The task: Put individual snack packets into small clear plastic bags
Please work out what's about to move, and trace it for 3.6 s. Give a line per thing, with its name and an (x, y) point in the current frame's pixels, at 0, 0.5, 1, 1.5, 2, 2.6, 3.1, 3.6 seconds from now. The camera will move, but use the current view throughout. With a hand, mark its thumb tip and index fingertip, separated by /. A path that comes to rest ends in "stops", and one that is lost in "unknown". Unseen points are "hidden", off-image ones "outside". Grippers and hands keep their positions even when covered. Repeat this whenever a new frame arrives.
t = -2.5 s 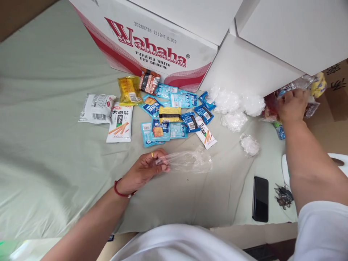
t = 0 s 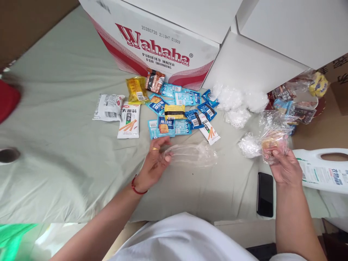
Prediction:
flat clear plastic bag: (194, 154) (181, 150) hidden hidden hidden hidden hidden hidden
pink snack packet in clear plastic: (273, 145) (233, 157) (206, 146) (199, 141) (200, 132) (200, 152) (201, 150) (239, 154)
crumpled clear plastic wad: (250, 146) (231, 155) (215, 163) (207, 156) (204, 148) (198, 135) (201, 140) (207, 155)
left hand: (171, 156)/(172, 139) (225, 162)/(226, 147) (202, 142)/(202, 136) (194, 136)/(194, 130) (193, 136)/(194, 125) (191, 156)/(196, 151) (187, 144)/(200, 131) (203, 144)/(209, 136)
right hand: (270, 152)/(277, 149) (236, 163)/(237, 155) (222, 161)/(221, 146) (216, 156)/(221, 142) (213, 147)/(211, 129) (209, 158)/(211, 142) (205, 162)/(200, 153) (243, 155)/(237, 139)

